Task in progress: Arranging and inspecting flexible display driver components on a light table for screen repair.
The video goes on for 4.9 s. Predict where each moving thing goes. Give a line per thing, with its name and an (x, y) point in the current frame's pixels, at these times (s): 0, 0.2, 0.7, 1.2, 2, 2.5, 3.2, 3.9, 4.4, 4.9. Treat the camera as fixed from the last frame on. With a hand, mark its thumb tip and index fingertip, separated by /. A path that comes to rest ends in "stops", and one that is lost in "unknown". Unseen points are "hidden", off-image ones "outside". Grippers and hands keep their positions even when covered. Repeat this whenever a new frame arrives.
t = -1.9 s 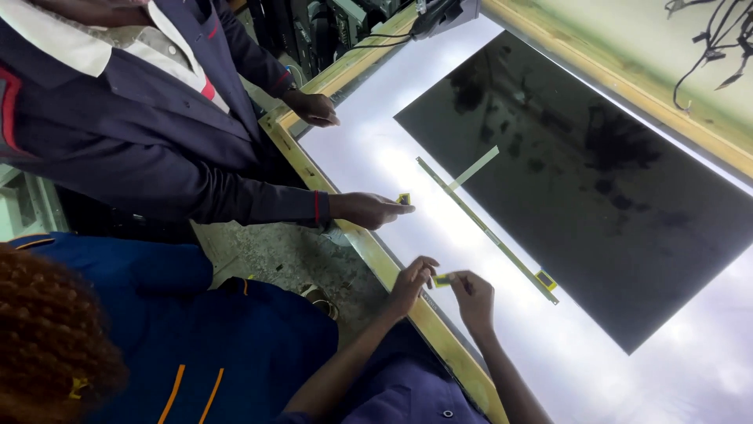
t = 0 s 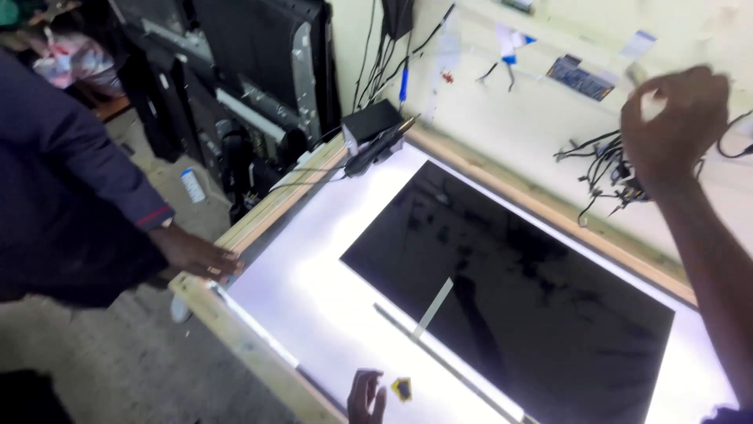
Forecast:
yellow and black flexible driver chip: (402, 387) (402, 387) (402, 387) (402, 387) (402, 387) (402, 387) (402, 387) (402, 387) (404, 417) outside
small clear plastic bag: hidden (464, 296) outside outside outside outside outside outside outside outside
left hand: (384, 391)/(385, 382) (410, 392)/(418, 398) outside outside outside outside outside outside outside outside
right hand: (646, 96)/(647, 105) (496, 294)/(495, 297) outside outside outside outside outside (412, 403)/(419, 391) (407, 401)/(407, 391) (418, 422)/(419, 399)

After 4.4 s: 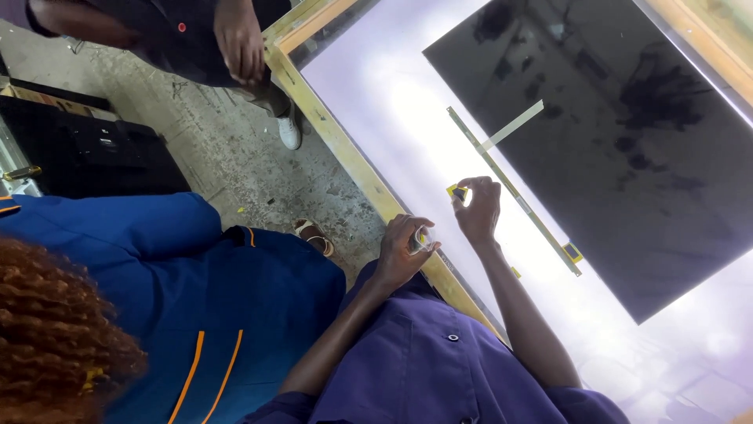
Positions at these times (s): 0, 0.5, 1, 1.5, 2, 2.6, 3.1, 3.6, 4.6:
yellow and black flexible driver chip: (458, 193) (461, 206) (443, 232) (449, 237) (443, 242) (437, 244) (440, 246) (442, 248) (470, 252)
small clear plastic bag: (422, 239) (427, 237) (435, 236) (437, 239) (440, 242) (436, 244) (438, 247) (442, 248) (465, 247)
left hand: (441, 244)/(432, 226) (444, 242)/(435, 224) (447, 238)/(442, 224) (451, 240)/(443, 225) (450, 241)/(443, 226) (447, 242)/(445, 224) (452, 244)/(445, 227) (453, 246)/(448, 227) (460, 236)/(461, 229)
right hand: (458, 197)/(461, 188) (467, 207)/(474, 189) (448, 234)/(455, 220) (458, 235)/(461, 233) (452, 241)/(456, 240) (447, 245)/(453, 244) (447, 247)/(444, 240) (454, 250)/(449, 242) (475, 245)/(477, 242)

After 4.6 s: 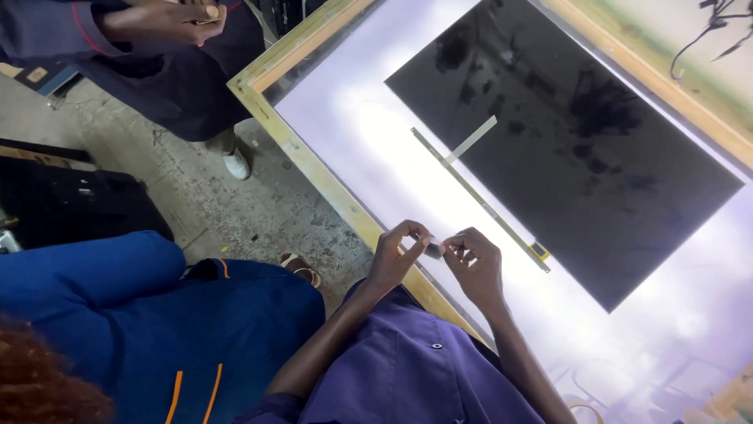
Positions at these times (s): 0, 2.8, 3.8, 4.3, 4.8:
yellow-edged flexible driver chip with green back: hidden hidden (495, 285) (540, 295) (606, 355)
small clear plastic bag: (433, 250) outside hidden hidden hidden
right hand: (442, 247)/(443, 244) outside (492, 292)/(504, 284) (541, 309)/(557, 299) (611, 361)/(614, 366)

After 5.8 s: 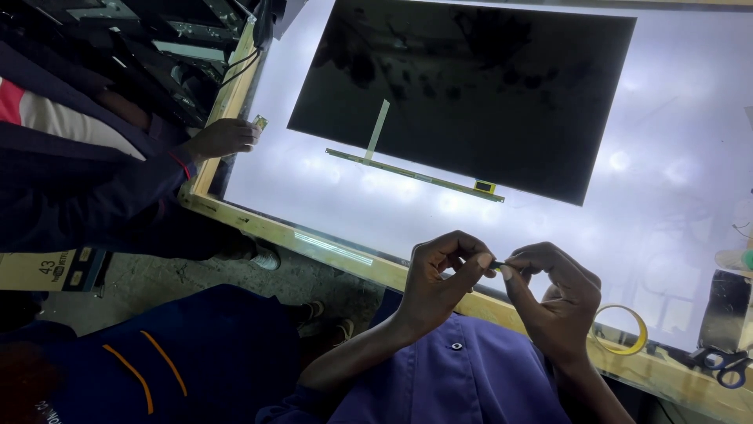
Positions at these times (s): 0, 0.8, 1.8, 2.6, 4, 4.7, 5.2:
left hand: (489, 256)/(491, 263) (498, 266)/(508, 264) (500, 263)/(504, 262) (496, 261)/(501, 258) (492, 258)/(489, 262) stops

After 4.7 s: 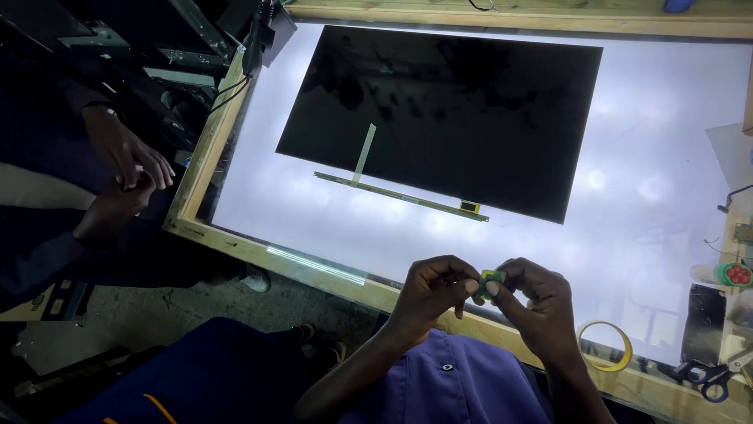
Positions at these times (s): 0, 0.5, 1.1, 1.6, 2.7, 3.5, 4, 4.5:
yellow-edged flexible driver chip with green back: (487, 284) (488, 284) (491, 280) (491, 280) (497, 275) stops
right hand: (486, 283)/(488, 288) (485, 285)/(490, 291) (490, 281)/(493, 285) (490, 282)/(492, 288) (495, 276)/(499, 282) (496, 273)/(499, 276) stops

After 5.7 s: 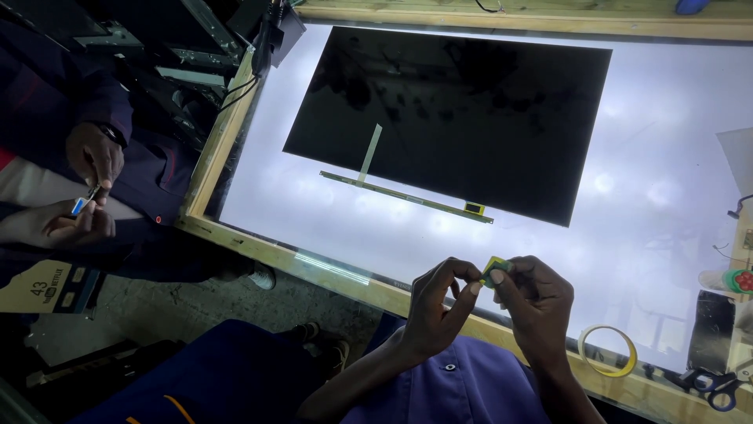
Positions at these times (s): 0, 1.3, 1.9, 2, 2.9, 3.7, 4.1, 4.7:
yellow-edged flexible driver chip with green back: (495, 270) (488, 274) (483, 279) (483, 279) (477, 283) (480, 280) stops
left hand: (475, 284)/(479, 283) (475, 278)/(478, 279) (472, 276)/(475, 279) (472, 276)/(475, 279) (470, 271)/(472, 276) (467, 270)/(471, 276) (473, 275)/(472, 280) (474, 276)/(474, 278)
right hand: (495, 273)/(497, 274) (487, 277)/(488, 278) (481, 281)/(484, 285) (481, 281)/(484, 285) (476, 285)/(479, 288) (482, 280)/(484, 286) stops

